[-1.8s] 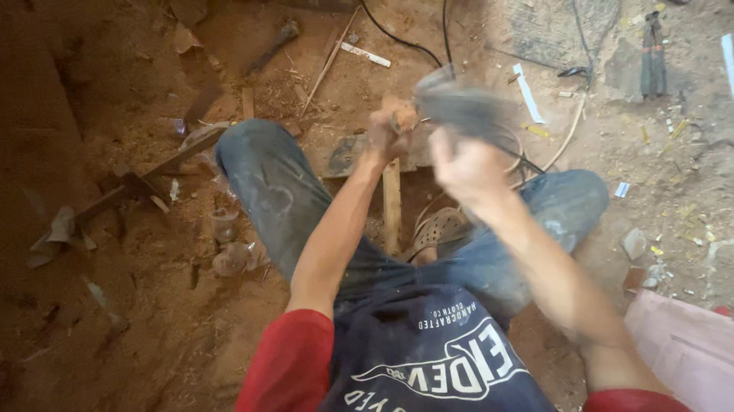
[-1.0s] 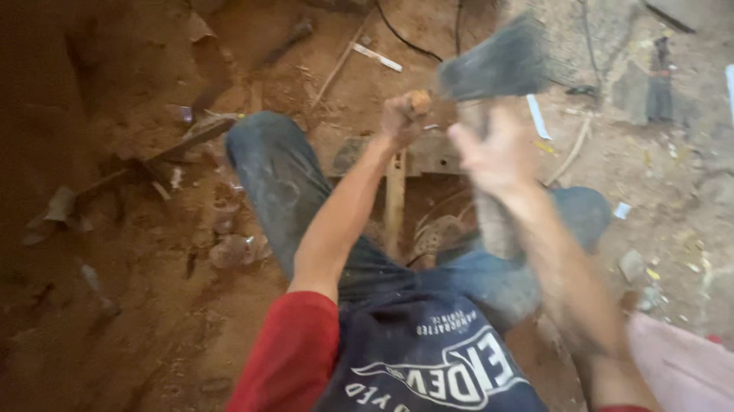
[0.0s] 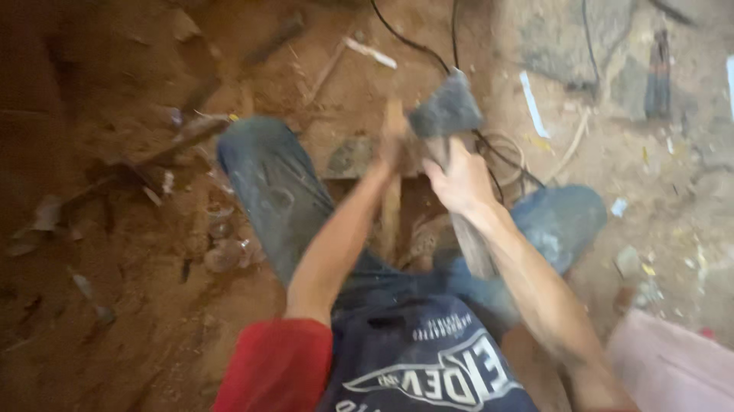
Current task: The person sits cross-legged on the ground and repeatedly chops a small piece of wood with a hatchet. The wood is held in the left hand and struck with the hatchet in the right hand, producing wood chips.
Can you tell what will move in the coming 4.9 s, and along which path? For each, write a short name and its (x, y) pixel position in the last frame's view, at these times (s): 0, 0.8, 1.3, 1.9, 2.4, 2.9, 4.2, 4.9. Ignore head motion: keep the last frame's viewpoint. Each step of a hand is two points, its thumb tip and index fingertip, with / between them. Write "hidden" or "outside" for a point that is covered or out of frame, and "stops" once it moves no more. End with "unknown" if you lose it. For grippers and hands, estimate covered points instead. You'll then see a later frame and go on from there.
hatchet with wooden handle: (443, 149) (519, 114) (448, 157) (454, 114) (506, 101) (540, 83) (503, 82) (444, 174)
chisel with frayed wooden handle: (404, 137) (410, 107) (414, 159) (421, 95) (426, 101) (425, 85) (416, 105) (410, 96)
left hand: (420, 122)/(411, 109) (429, 122)/(424, 117) (433, 133)/(432, 123) (443, 101)/(430, 74) (445, 91)/(434, 88) (442, 88)/(430, 81) (437, 106)/(425, 100) (428, 75)/(420, 75)
right hand: (431, 152)/(452, 125) (498, 134)/(518, 125) (433, 162)/(441, 140) (441, 120)/(457, 103) (478, 115)/(486, 106) (506, 99)/(516, 93) (450, 83)/(459, 65) (433, 165)/(441, 166)

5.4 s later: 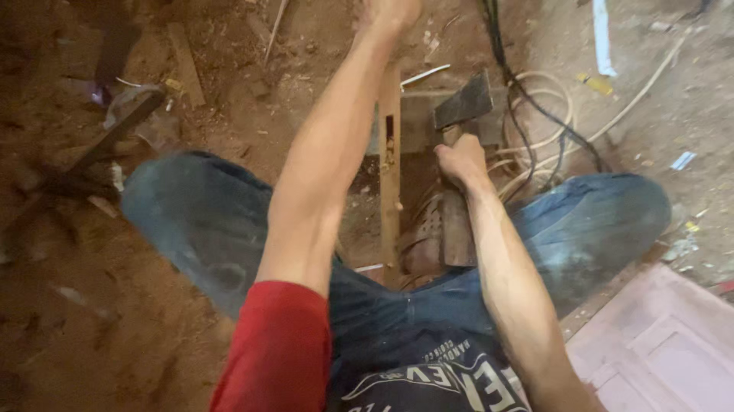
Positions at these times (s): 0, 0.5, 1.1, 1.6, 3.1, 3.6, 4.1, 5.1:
hatchet with wooden handle: (454, 137) (460, 134) (582, 272) outside (444, 212) (457, 216) (468, 151) (439, 143)
chisel with frayed wooden handle: (403, 61) (394, 37) (434, 133) (421, 104) (399, 155) (410, 120) (418, 61) (355, 102)
left hand: outside/(416, 0) (438, 21)/(420, 15) (453, 133)/(439, 116) (442, 121)/(429, 104) (440, 136)/(433, 113) (431, 126)/(431, 97) (450, 67)/(436, 69) (434, 33)/(415, 30)
right hand: (443, 149)/(461, 152) (443, 144)/(457, 151) (515, 269)/(532, 274) outside/(680, 406) (430, 223)/(458, 191) (435, 204)/(462, 180) (441, 165)/(462, 159) (429, 157)/(443, 159)

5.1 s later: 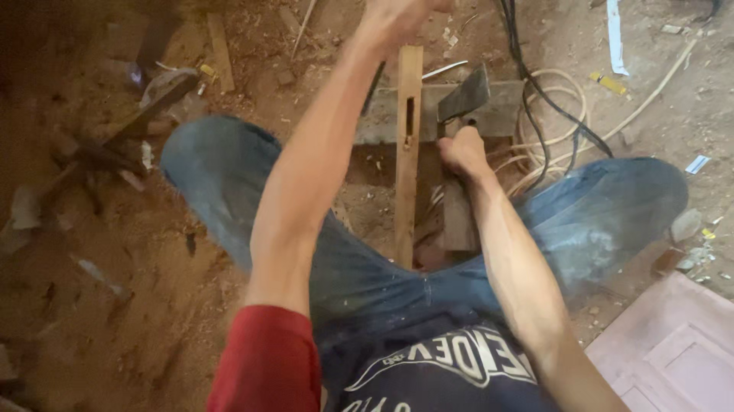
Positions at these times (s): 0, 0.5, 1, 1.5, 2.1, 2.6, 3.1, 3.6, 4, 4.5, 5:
hatchet with wooden handle: (455, 128) (534, 149) (686, 306) (577, 226) (584, 198) (634, 220) outside outside (480, 188) (513, 191) (579, 219)
chisel with frayed wooden handle: (377, 74) (440, 61) (428, 100) (425, 114) (430, 100) (430, 101) (425, 109) (430, 91) (428, 142) (439, 92) (445, 92)
left hand: (456, 4)/(438, 7) (481, 61)/(463, 46) (459, 92)/(449, 78) (452, 110)/(439, 93) (452, 107)/(437, 89) (446, 110)/(439, 94) (447, 106)/(436, 92) (450, 107)/(441, 90) (437, 114)/(440, 110) (457, 102)/(455, 84) (469, 105)/(457, 94)
right hand: (445, 142)/(458, 146) (505, 160)/(507, 158) (597, 299)/(618, 279) (499, 235)/(541, 198) (497, 197)/(507, 192) (494, 220)/(539, 184) (693, 354)/(668, 304) (625, 249)/(663, 200) (465, 191)/(497, 154) (471, 184)/(488, 155) (525, 227)/(543, 208)

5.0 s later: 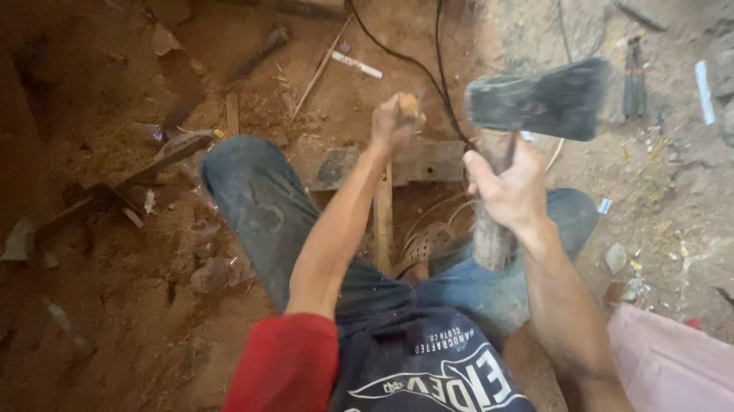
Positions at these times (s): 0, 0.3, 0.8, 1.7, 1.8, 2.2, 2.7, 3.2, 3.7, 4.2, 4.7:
hatchet with wooden handle: (500, 147) (580, 111) (506, 106) (434, 141) (442, 141) (532, 50) (447, 109) (452, 135) (431, 163) (434, 163) (446, 158)
chisel with frayed wooden handle: (406, 108) (403, 106) (405, 98) (403, 140) (404, 138) (404, 60) (392, 100) (394, 86) (391, 82) (350, 114) (363, 76)
left hand: (424, 116)/(414, 108) (422, 113)/(412, 107) (420, 116)/(413, 109) (430, 107)/(415, 93) (423, 104)/(415, 97) (418, 79)/(409, 82) (408, 88)/(403, 83) (407, 96)/(400, 93) (405, 74)/(402, 80) (394, 67)/(385, 74) (380, 65)/(357, 48)
right hand: (467, 158)/(477, 146) (516, 114)/(529, 108) (475, 125)/(486, 116) (423, 145)/(432, 126) (428, 150)/(442, 128) (494, 76)/(508, 71) (437, 121)/(453, 109) (437, 149)/(443, 150) (422, 171)/(431, 179) (426, 172)/(436, 179) (432, 166)/(432, 169)

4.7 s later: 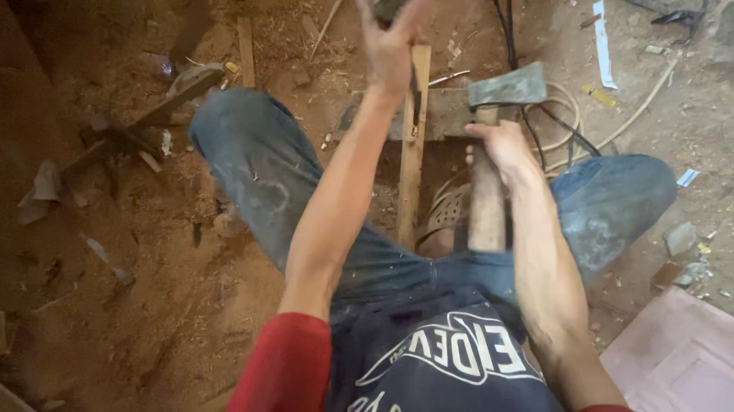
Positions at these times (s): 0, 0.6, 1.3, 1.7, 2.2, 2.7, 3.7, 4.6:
hatchet with wooden handle: (487, 119) (563, 150) (469, 137) (468, 118) (578, 100) (624, 54) (536, 99) hidden
chisel with frayed wooden handle: (392, 14) (429, 38) (423, 112) (435, 77) (438, 52) (447, 90) (438, 28) (428, 31)
left hand: (415, 1)/outside (469, 38)/(451, 39) (464, 88)/(456, 70) (454, 77)/(450, 56) (462, 67)/(447, 55) (470, 69)/(461, 61) (455, 41)/(446, 32) (446, 27)/(444, 28)
right hand: (469, 128)/(468, 132) (525, 163)/(533, 158) (459, 155)/(480, 131) (463, 133)/(487, 111) (528, 117)/(552, 100) (569, 47)/(585, 48) (501, 106)/(514, 100) unknown

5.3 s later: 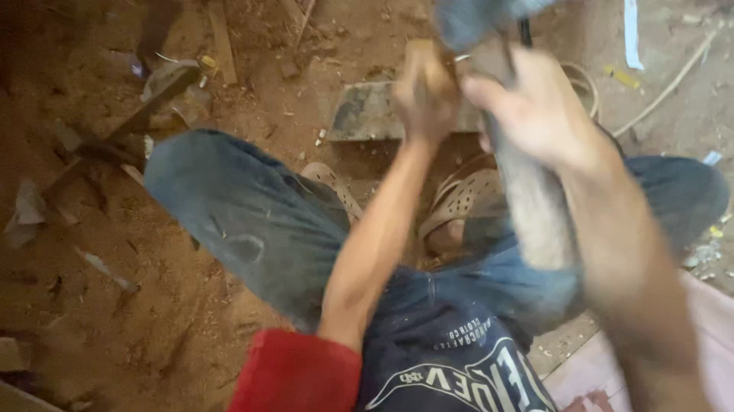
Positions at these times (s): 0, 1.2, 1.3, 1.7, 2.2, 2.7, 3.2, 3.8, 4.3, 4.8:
hatchet with wooden handle: (499, 74) (474, 128) (477, 126) (479, 130) (511, 139) (595, 282) (529, 225) (468, 222) (509, 217) (531, 218)
chisel with frayed wooden handle: (434, 80) hidden hidden (415, 51) (415, 107) (430, 134) (422, 124) (416, 153) (432, 104) (437, 66)
right hand: (477, 79)/(482, 73) (459, 130)/(477, 131) (464, 133)/(467, 143) (464, 137)/(477, 141) (492, 138)/(489, 147) (538, 294)/(589, 253) (481, 245)/(502, 241) (444, 240)/(465, 206) (482, 225)/(488, 228) (502, 226)/(507, 214)

